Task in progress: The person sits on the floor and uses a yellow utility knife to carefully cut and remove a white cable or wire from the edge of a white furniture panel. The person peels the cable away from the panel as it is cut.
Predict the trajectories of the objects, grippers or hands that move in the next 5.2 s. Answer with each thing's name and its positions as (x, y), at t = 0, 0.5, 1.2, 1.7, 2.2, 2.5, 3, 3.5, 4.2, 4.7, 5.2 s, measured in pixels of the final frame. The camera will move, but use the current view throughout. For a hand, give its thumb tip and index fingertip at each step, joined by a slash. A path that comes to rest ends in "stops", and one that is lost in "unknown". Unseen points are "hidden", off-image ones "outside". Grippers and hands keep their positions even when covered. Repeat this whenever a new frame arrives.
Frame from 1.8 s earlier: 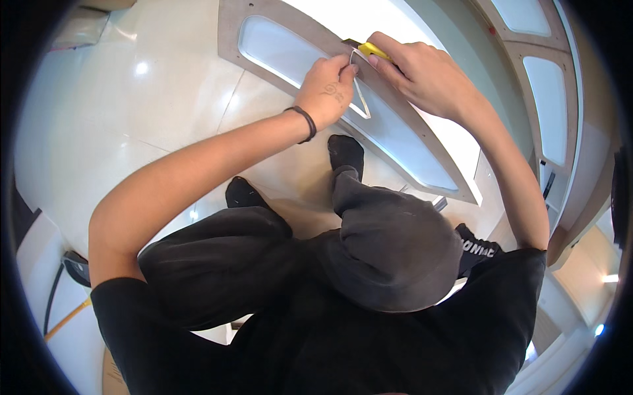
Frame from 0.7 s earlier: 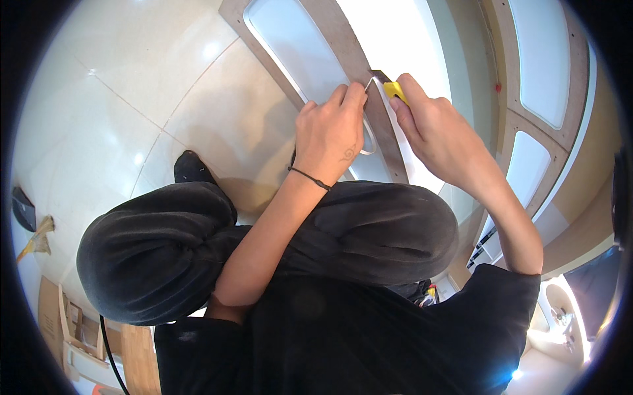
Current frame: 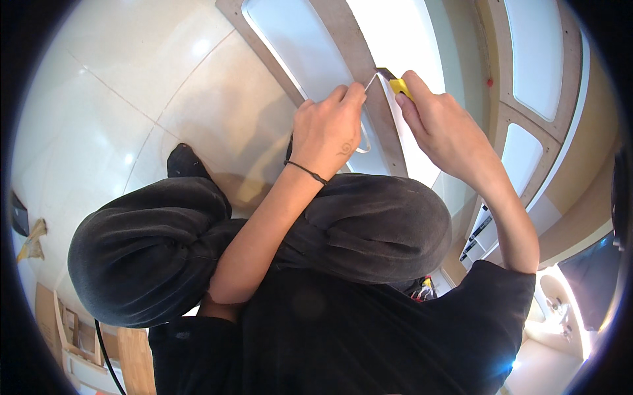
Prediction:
yellow utility knife: (400, 88) (405, 80) (398, 76) (397, 74) (390, 68) (397, 74) (390, 71) (397, 76) (413, 80) (399, 78) (401, 82)
thin white strip: (366, 138) (361, 138) (373, 132) (379, 133) (383, 134) (383, 135) (382, 136) (382, 135) (378, 133) (390, 131) (394, 131)
left hand: (358, 103)/(354, 100) (359, 90)/(346, 89) (366, 90)/(358, 95) (368, 96)/(361, 97) (370, 100)/(365, 97) (370, 100)/(363, 98) (370, 101)/(364, 96) (369, 99)/(363, 97) (369, 75)/(370, 67) (367, 82)/(366, 75) (369, 80)/(369, 77)
right hand: (399, 98)/(408, 97) (400, 93)/(408, 88) (392, 86)/(398, 80) (394, 84)/(403, 83) (390, 77)/(399, 75) (396, 84)/(406, 84) (390, 80)/(398, 78) (392, 85)/(403, 86) (407, 91)/(415, 90) (394, 89)/(404, 89) (398, 90)/(408, 91)

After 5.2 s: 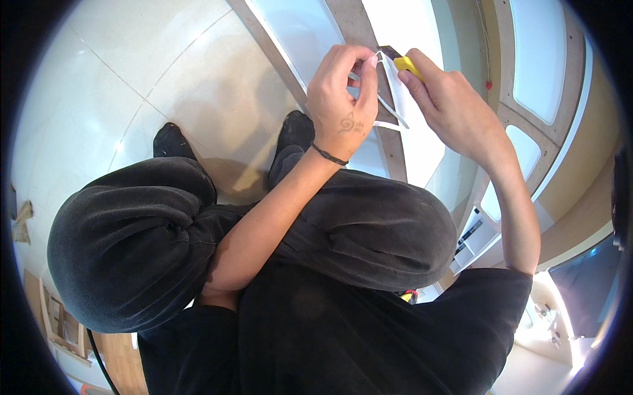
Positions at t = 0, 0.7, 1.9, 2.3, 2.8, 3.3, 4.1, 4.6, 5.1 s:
yellow utility knife: (405, 66) (410, 52) (404, 69) (395, 63) (408, 65) (400, 74) (410, 81) stops
thin white strip: (396, 116) (397, 118) (399, 118) (400, 122) (394, 120) (400, 113) (380, 139) (383, 145) (353, 146)
left hand: (372, 61)/(372, 58) (376, 66)/(372, 55) (376, 71)/(374, 72) (375, 76)/(373, 73) (375, 73)/(369, 66) (379, 78)/(364, 82) (364, 99)/(361, 96) (367, 97)/(363, 112) (363, 94)/(350, 102)
right hand: (403, 73)/(412, 77) (408, 62)/(416, 66) (403, 78)/(413, 78) (395, 71)/(405, 73) (406, 75)/(412, 78) (402, 88)/(411, 84) (411, 94)/(418, 86) (407, 86)/(413, 88) (409, 89)/(418, 89)

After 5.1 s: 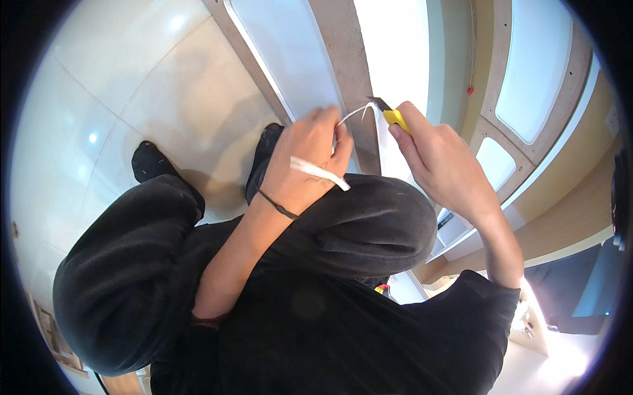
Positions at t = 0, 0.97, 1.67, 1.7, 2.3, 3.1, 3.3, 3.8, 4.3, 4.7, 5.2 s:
yellow utility knife: (396, 118) (400, 125) (396, 130) (397, 130) (399, 125) (401, 132) (399, 131) (399, 135) (423, 137) (392, 140) (396, 143)
thin white strip: (333, 178) (333, 170) (326, 175) (327, 174) (326, 172) (323, 177) (325, 178) (321, 179) (308, 183) (325, 162) (341, 156)
left hand: (346, 127)/(332, 131) (364, 124)/(356, 125) (355, 134)/(348, 137) (354, 134)/(348, 137) (356, 137)/(349, 136) (347, 143)/(342, 142) (346, 146)/(340, 146) (340, 152)/(336, 150) (342, 151)/(334, 143) (363, 137)/(349, 131) (361, 136)/(351, 139)
right hand: (394, 131)/(403, 128) (399, 138)/(409, 134) (395, 141)/(405, 138) (396, 141)/(406, 139) (399, 137)/(409, 137) (401, 142)/(409, 141) (397, 141)/(406, 140) (399, 147)/(406, 147) (415, 147)/(416, 146) (389, 149)/(396, 144) (394, 153)/(402, 149)

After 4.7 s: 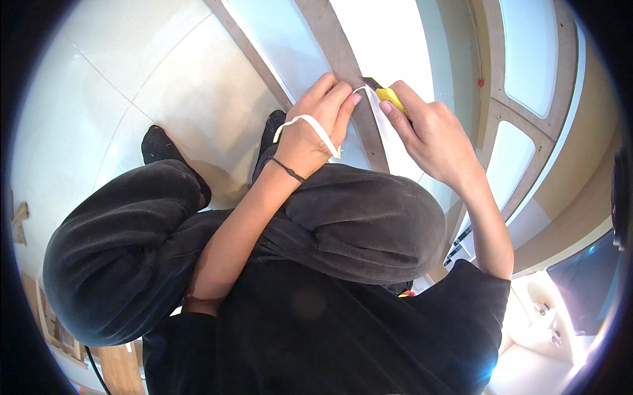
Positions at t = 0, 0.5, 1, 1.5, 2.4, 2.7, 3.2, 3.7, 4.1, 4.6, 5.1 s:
yellow utility knife: (389, 98) (395, 103) (385, 97) (395, 107) (401, 115) (406, 118) (400, 122) (393, 118) (399, 124) (401, 131) (408, 124)
thin white strip: (320, 130) (339, 125) (339, 141) (338, 144) (333, 136) (326, 133) (332, 133) (336, 136) (342, 129) (341, 134) (335, 133)
left hand: (358, 100)/(344, 98) (357, 101)/(349, 109) (360, 111)/(351, 113) (353, 119)/(351, 116) (348, 131)/(345, 127) (367, 112)/(357, 111) (371, 118)/(359, 125) (365, 122)/(357, 126) (365, 130)/(360, 128) (357, 143)/(362, 133) (351, 146)/(346, 139)
right hand: (385, 105)/(394, 105) (392, 112)/(402, 111) (385, 107)/(396, 108) (392, 114)/(402, 116) (397, 122)/(406, 123) (401, 129)/(409, 129) (400, 131)/(408, 126) (391, 125)/(402, 124) (400, 134)/(409, 134) (400, 139)/(409, 139) (404, 134)/(411, 134)

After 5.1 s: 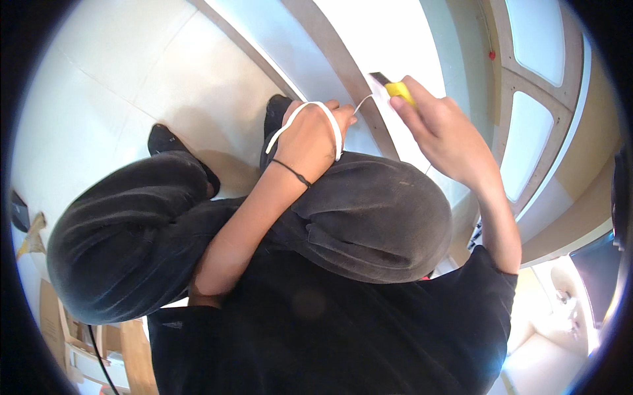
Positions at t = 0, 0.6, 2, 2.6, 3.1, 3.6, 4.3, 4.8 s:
yellow utility knife: (399, 92) (394, 128) (337, 82) (327, 61) (323, 65) (333, 70) (328, 63) (341, 70)
thin white strip: (327, 112) (293, 130) (276, 74) (260, 89) (246, 115) (257, 120) (278, 114) (273, 111)
left hand: (344, 123)/(340, 116) (335, 105)/(329, 94) (274, 61)/(273, 65) (280, 59)/(280, 62) (287, 72)/(287, 82) (293, 74)/(292, 85) (302, 84)/(297, 92) (301, 95)/(299, 91)
right hand: (394, 103)/(405, 104) (358, 130)/(386, 122) (301, 89)/(342, 69) (319, 73)/(331, 64) (321, 78)/(335, 72) (333, 81)/(347, 78) (327, 75)/(346, 72) (337, 79)/(353, 76)

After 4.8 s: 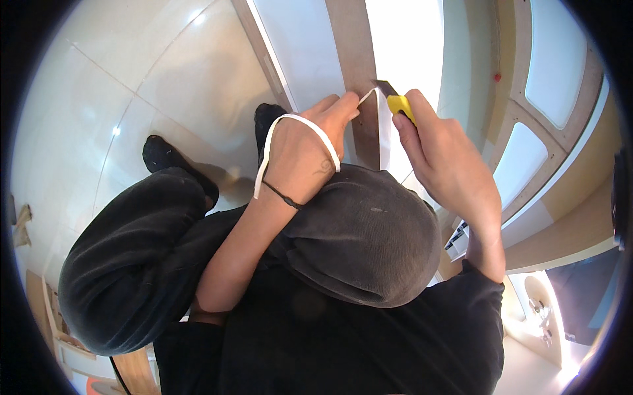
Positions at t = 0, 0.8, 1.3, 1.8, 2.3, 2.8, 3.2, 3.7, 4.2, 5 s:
yellow utility knife: (400, 107) (393, 110) (402, 117) (404, 122) (394, 116) (413, 131) (402, 129) (402, 129) (400, 129) (410, 141)
thin white strip: (315, 127) (302, 136) (309, 128) (321, 132) (310, 137) (324, 122) (318, 134) (320, 131) (322, 121) (300, 141)
left hand: (347, 116)/(344, 111) (334, 136)/(340, 123) (361, 108)/(349, 102) (362, 114)/(352, 114) (363, 123)/(354, 123) (360, 123)/(350, 116) (370, 116)/(364, 112) (366, 115)/(360, 116) (365, 124)/(357, 121) (366, 132)/(355, 126)
right hand: (396, 116)/(409, 114) (393, 122)/(405, 119) (399, 127)/(408, 125) (402, 134)/(413, 132) (395, 129)/(407, 125) (410, 143)/(420, 142) (400, 140)/(412, 136) (401, 140)/(411, 136) (399, 143)/(409, 137) (404, 153)/(412, 145)

